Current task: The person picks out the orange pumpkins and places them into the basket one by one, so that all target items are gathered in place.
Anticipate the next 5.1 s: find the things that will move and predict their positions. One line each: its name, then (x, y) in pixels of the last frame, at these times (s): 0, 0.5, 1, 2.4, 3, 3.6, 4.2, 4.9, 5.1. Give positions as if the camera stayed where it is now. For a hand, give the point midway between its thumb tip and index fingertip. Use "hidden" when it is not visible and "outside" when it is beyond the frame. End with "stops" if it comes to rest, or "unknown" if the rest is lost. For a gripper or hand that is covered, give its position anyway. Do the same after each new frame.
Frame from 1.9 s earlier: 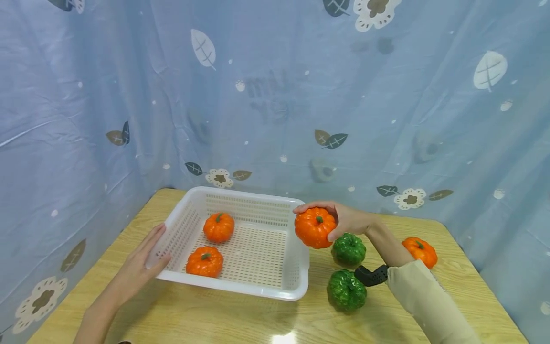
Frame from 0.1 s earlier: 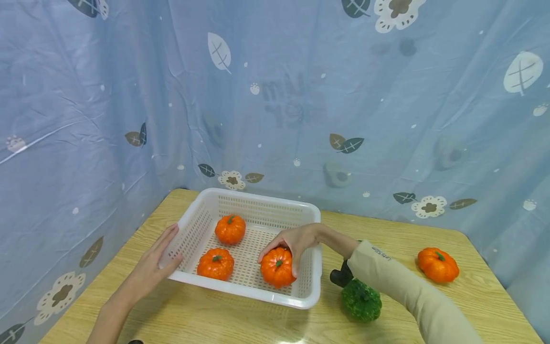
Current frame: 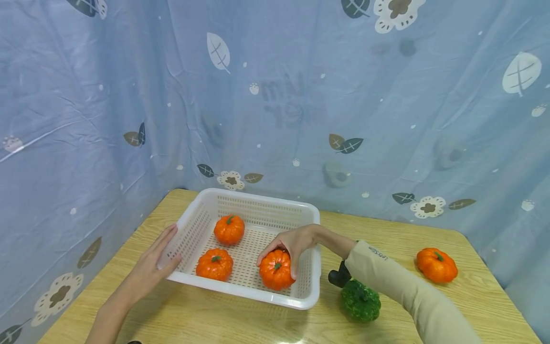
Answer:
right hand: (275, 272) (273, 278) (276, 282) (278, 277) (284, 251) (351, 239) (439, 266) (472, 275) (463, 267)

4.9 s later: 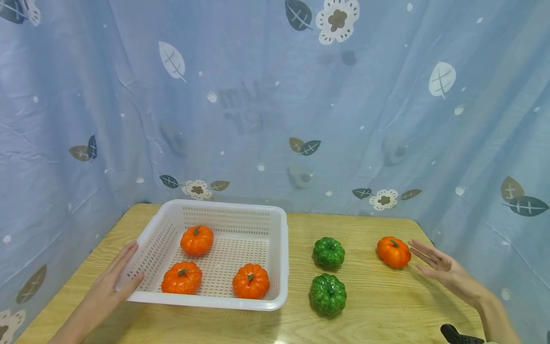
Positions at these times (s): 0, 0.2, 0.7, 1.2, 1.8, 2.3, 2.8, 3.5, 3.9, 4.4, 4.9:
orange pumpkin: (394, 251) (394, 251) (390, 248) (385, 260) (380, 264) (373, 250) (361, 236) (319, 220) (288, 208) (262, 220) (256, 230)
right hand: (421, 256) (414, 251) (403, 239) (393, 252) (380, 261) (374, 247) (360, 233) (317, 217) (285, 208) (260, 221) (254, 233)

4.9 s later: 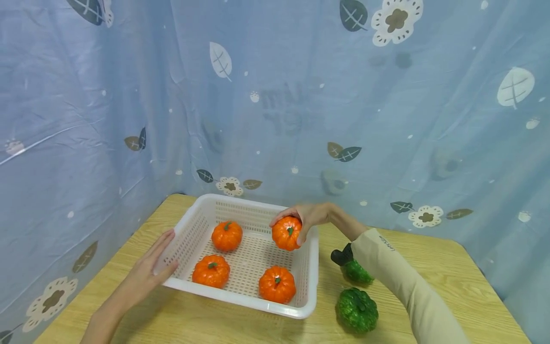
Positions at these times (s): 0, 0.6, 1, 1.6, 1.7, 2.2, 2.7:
orange pumpkin: (288, 233) (287, 242) (285, 247) stops
right hand: (284, 236) (285, 248) (284, 252) (284, 254) (283, 254) (280, 249) (284, 246)

